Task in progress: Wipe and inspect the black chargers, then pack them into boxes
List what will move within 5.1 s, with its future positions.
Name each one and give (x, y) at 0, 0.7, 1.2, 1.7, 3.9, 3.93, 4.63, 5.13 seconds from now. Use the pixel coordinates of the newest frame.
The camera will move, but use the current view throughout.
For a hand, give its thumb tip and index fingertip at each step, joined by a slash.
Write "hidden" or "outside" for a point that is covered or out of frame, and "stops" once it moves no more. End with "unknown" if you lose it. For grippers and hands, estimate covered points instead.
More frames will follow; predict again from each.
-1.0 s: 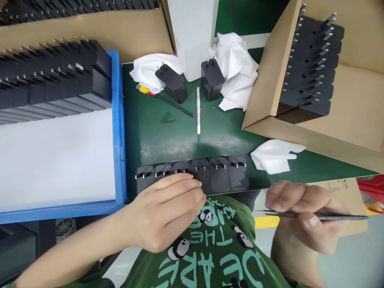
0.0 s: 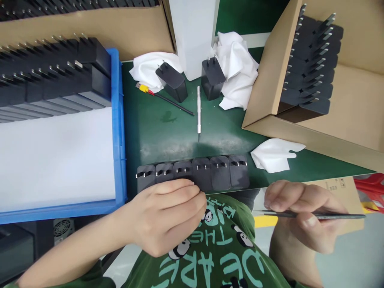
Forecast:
black tweezers: (312, 215) (306, 212) (307, 213) (250, 150) (234, 146) stops
bunch of three black chargers: (164, 173) (164, 173) (164, 173) (164, 173) (59, 257) (84, 242) outside (338, 62)
bunch of three black chargers: (220, 173) (220, 173) (220, 173) (220, 173) (220, 173) (220, 173) (222, 174) (224, 163)
left hand: (199, 207)/(205, 209) (199, 206)/(203, 208) (200, 209)/(207, 210) (175, 226)/(181, 211) unknown
right hand: (300, 215)/(296, 211) (297, 212)/(293, 210) (298, 210)/(294, 208) (260, 161)/(243, 152) unknown

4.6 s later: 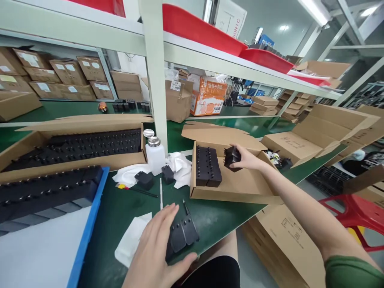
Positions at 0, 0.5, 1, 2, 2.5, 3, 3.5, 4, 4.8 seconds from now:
small white wiping cloth: (132, 238) (132, 238) (126, 240) (107, 246) (132, 239) (102, 262) (143, 241) (162, 238) (166, 226)
bunch of three black chargers: (232, 158) (222, 159) stops
bunch of three black chargers: (179, 238) (185, 234) (141, 254) (109, 272) (113, 269) (118, 277) (105, 281) (100, 287) (119, 262)
left hand: (184, 243)/(175, 208) (188, 242)/(188, 214) (146, 244)/(144, 221) (63, 256)/(98, 252) (79, 247)/(102, 251) (83, 245)/(120, 245) (75, 244)/(112, 248) (74, 246)/(114, 239) (144, 217)/(146, 211)
right hand: (229, 163)/(228, 146) (221, 160)/(221, 152) (192, 195)/(190, 172) (134, 231)/(92, 246) (151, 233)/(108, 255) (138, 228)/(91, 246) (154, 248)/(117, 269) (168, 247)/(142, 252) (110, 278)/(100, 239)

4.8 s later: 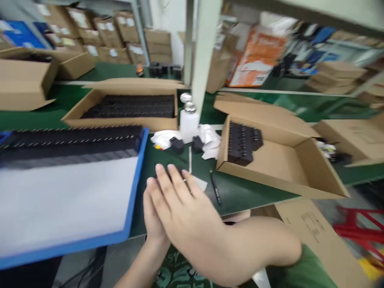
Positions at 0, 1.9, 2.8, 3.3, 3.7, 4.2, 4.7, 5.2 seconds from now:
bunch of three black chargers: (165, 200) (263, 156) stops
bunch of three black chargers: (84, 154) (84, 154) (84, 154) (84, 154) (84, 154) (91, 152) (85, 151) (93, 150)
single black charger: hidden hidden hidden hidden hidden (116, 148) (110, 149) (107, 150)
right hand: (163, 209)/(154, 180) (280, 195)/(266, 173) unknown

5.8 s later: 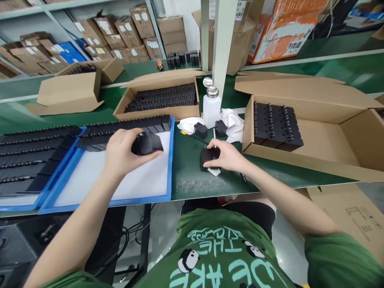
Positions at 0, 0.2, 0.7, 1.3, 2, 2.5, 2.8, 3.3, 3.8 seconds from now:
small white wiping cloth: (214, 170) (214, 170) (214, 170) (214, 170) (214, 170) (214, 170) (214, 170) (214, 170) (214, 160)
bunch of three black chargers: (141, 144) (181, 188) (191, 180) (188, 180) (188, 178) (191, 179) stops
pair of black chargers: (215, 155) (229, 154) (222, 176) (228, 176) stops
single black charger: (205, 158) (213, 157) (200, 152) (208, 158) (213, 176) stops
left hand: (159, 151)/(146, 134) (199, 198)/(190, 175) (208, 185)/(199, 164) (215, 167)/(207, 152) (192, 192)/(194, 152) (192, 192)/(193, 160) (181, 190)/(181, 159) (183, 188)/(183, 165) (183, 188)/(183, 167)
right hand: (205, 164)/(209, 151) (215, 167)/(219, 149) (210, 185)/(212, 171) (219, 186)/(218, 169) (227, 196)/(231, 160) (232, 190)/(234, 160) (248, 187)/(250, 162) (245, 175)/(240, 161) (215, 160)/(222, 161)

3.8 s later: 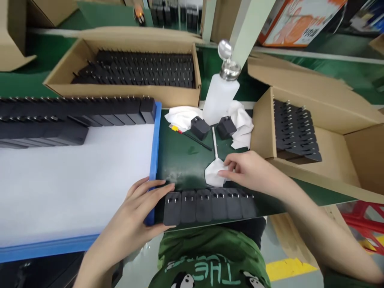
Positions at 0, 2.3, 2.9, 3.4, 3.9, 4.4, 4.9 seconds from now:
small white wiping cloth: (216, 173) hidden (277, 209) (176, 220) (192, 226) (162, 219) (164, 219)
left hand: (171, 218)/(174, 187) (224, 98)/(217, 86) (166, 243)/(171, 170) (163, 212)/(175, 180) (169, 217)/(174, 179) (160, 210)/(174, 179) (162, 211)/(174, 177)

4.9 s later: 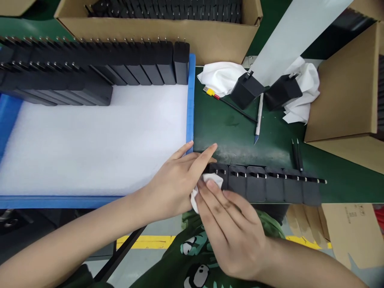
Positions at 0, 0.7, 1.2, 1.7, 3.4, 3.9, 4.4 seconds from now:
small white wiping cloth: (204, 190) (205, 177) (278, 162) (230, 181) (339, 197) (227, 188) hidden
left hand: (201, 182)/(220, 147) (284, 235)/(316, 224) (287, 241)/(316, 206) (284, 245)/(311, 206) (212, 196)/(210, 149) (207, 190)/(216, 167) (211, 194)/(214, 163)
right hand: (207, 219)/(194, 196) (228, 159)/(203, 159) (303, 155)/(277, 141) (242, 162)/(227, 169) (347, 218)/(351, 207) (228, 210)/(226, 198) unknown

